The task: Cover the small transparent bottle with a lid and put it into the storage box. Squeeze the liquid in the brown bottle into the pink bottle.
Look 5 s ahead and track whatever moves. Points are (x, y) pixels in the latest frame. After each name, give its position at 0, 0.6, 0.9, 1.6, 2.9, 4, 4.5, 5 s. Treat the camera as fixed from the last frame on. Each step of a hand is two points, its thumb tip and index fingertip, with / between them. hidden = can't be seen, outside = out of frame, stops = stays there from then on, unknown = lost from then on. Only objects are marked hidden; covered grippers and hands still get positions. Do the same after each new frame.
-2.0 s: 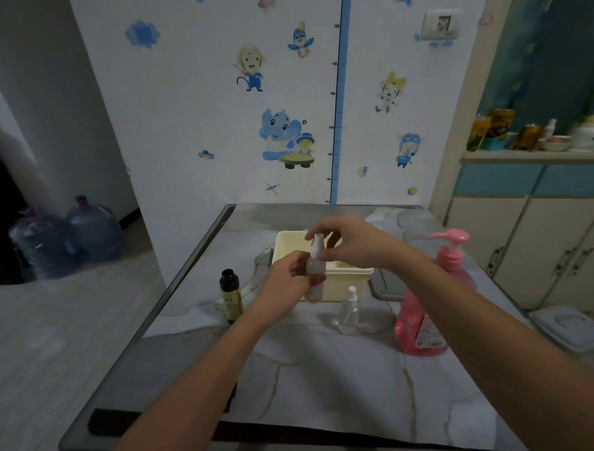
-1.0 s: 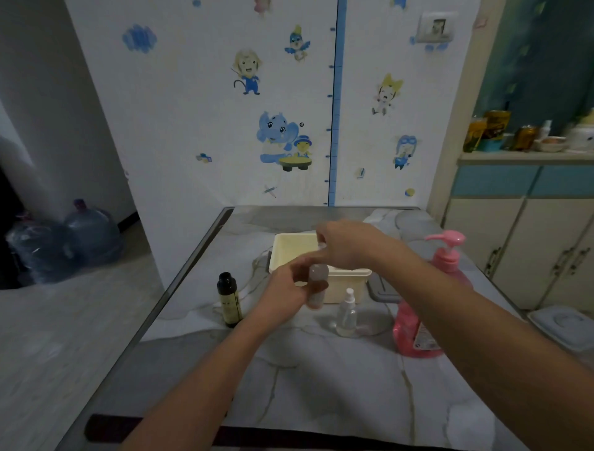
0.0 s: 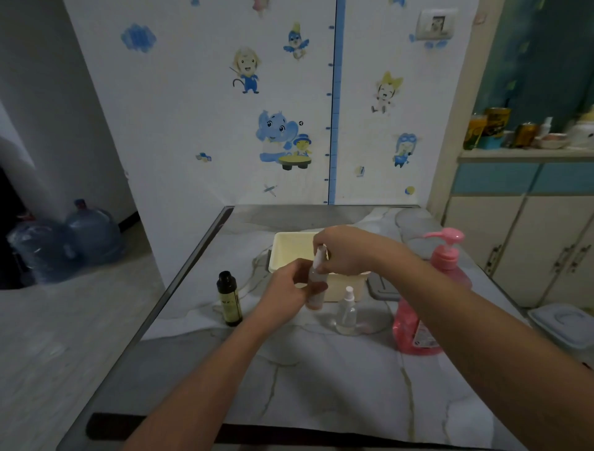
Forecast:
slim clear spray bottle: (316, 278) (300, 297) (297, 301) (297, 293) stops
brown bottle with yellow label: (229, 299) (229, 299) (229, 299) (229, 299) (388, 259) (404, 254) stops
left hand: (324, 283)/(320, 271) (304, 300)/(302, 290) (302, 308)/(299, 299) (241, 284)/(213, 270) (406, 266)/(398, 244) (421, 261)/(421, 239) stops
right hand: (316, 268)/(314, 255) (293, 283)/(303, 280) (290, 291)/(299, 288) (299, 238)/(306, 246) (430, 229)/(419, 231) (412, 247)/(411, 232) (422, 242)/(415, 247) (418, 259)/(409, 247)

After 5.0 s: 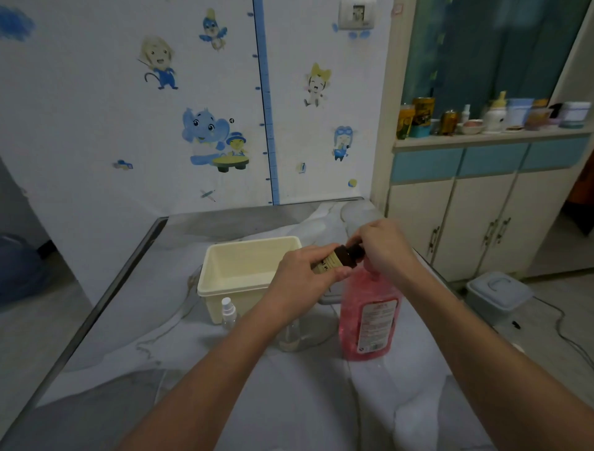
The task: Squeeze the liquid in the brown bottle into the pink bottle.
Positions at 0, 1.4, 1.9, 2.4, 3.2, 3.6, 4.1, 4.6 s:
right hand: (352, 264)/(343, 250) (349, 260)/(341, 238) (358, 239)/(347, 247) (351, 261)/(342, 236) (346, 255)/(341, 229) (359, 243)/(352, 251) (348, 236)/(342, 235) (359, 238)/(346, 247)

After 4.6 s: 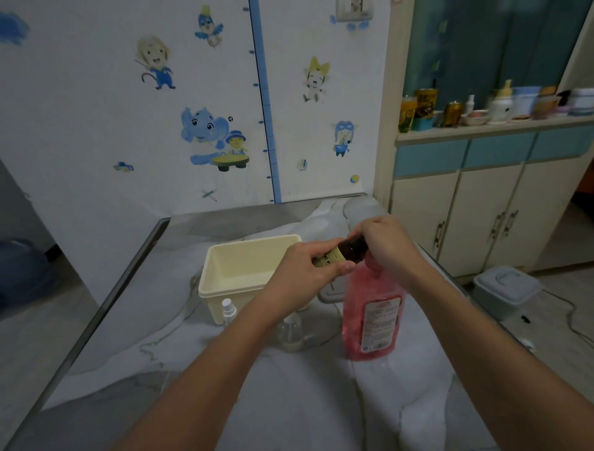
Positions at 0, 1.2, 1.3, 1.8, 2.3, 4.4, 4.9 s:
right hand: (360, 233)/(346, 243) (354, 240)/(346, 240) (354, 253)/(342, 229) (359, 233)/(348, 243) (357, 238)/(347, 240) (351, 245)/(341, 234) (357, 234)/(345, 230)

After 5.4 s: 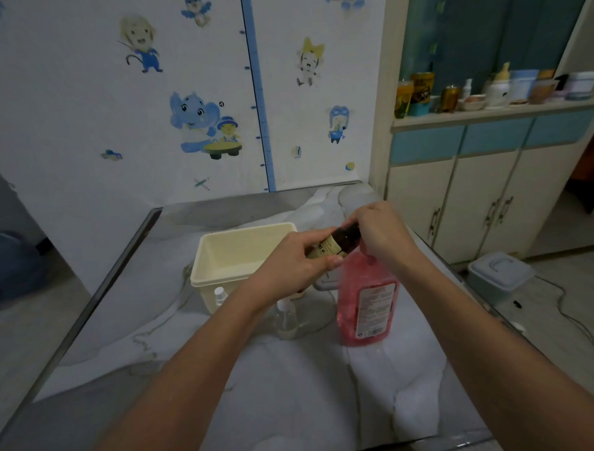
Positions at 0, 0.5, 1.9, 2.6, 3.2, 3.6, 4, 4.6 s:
left hand: (341, 258)/(347, 230) (341, 256)/(349, 228) (340, 255)/(347, 228) (341, 252)/(348, 224) (337, 247)/(350, 227) (336, 253)/(350, 233) (336, 248)/(349, 227) (336, 246)/(349, 224)
right hand: (354, 221)/(341, 230) (354, 221)/(344, 228) (353, 220)/(342, 228) (350, 242)/(342, 224) (357, 222)/(353, 226) (349, 241)/(342, 226) (351, 239)/(339, 221) (360, 241)/(346, 230)

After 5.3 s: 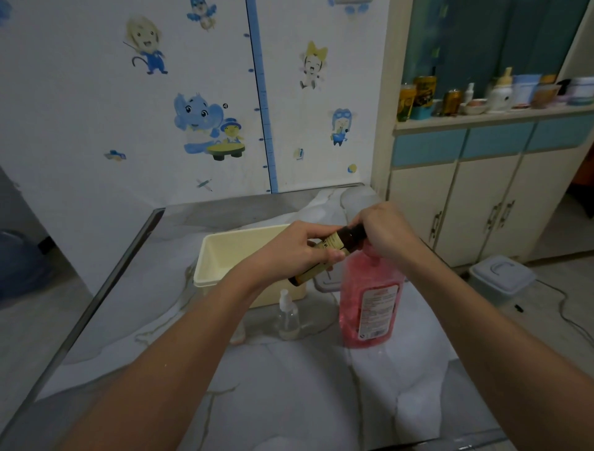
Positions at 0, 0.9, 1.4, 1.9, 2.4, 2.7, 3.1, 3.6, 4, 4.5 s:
right hand: (357, 245)/(349, 230) (347, 232)/(349, 219) (358, 225)/(350, 232) (361, 226)/(354, 240) (355, 246)/(341, 223) (355, 239)/(343, 219) (362, 243)/(345, 226) (364, 246)/(343, 233) (366, 236)/(347, 229) (364, 243)/(346, 232)

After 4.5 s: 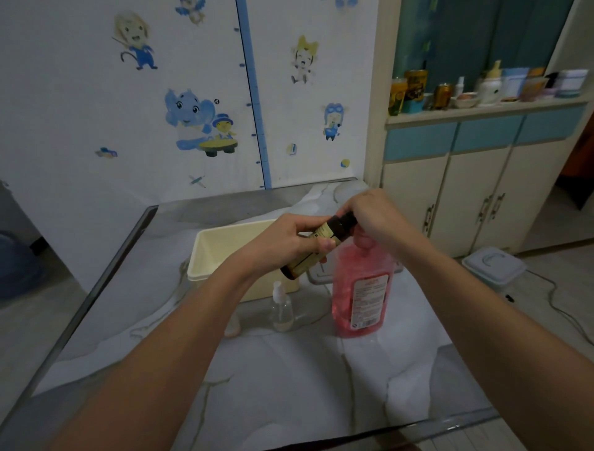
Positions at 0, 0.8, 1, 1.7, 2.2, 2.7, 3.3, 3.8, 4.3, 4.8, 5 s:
right hand: (355, 233)/(337, 223) (352, 217)/(350, 214) (345, 232)/(339, 218) (346, 236)/(341, 218) (352, 238)/(341, 221) (353, 233)/(344, 220) (353, 235)/(344, 221) (353, 235)/(345, 218) (356, 236)/(348, 218) (354, 242)/(345, 223) (355, 234)/(347, 220)

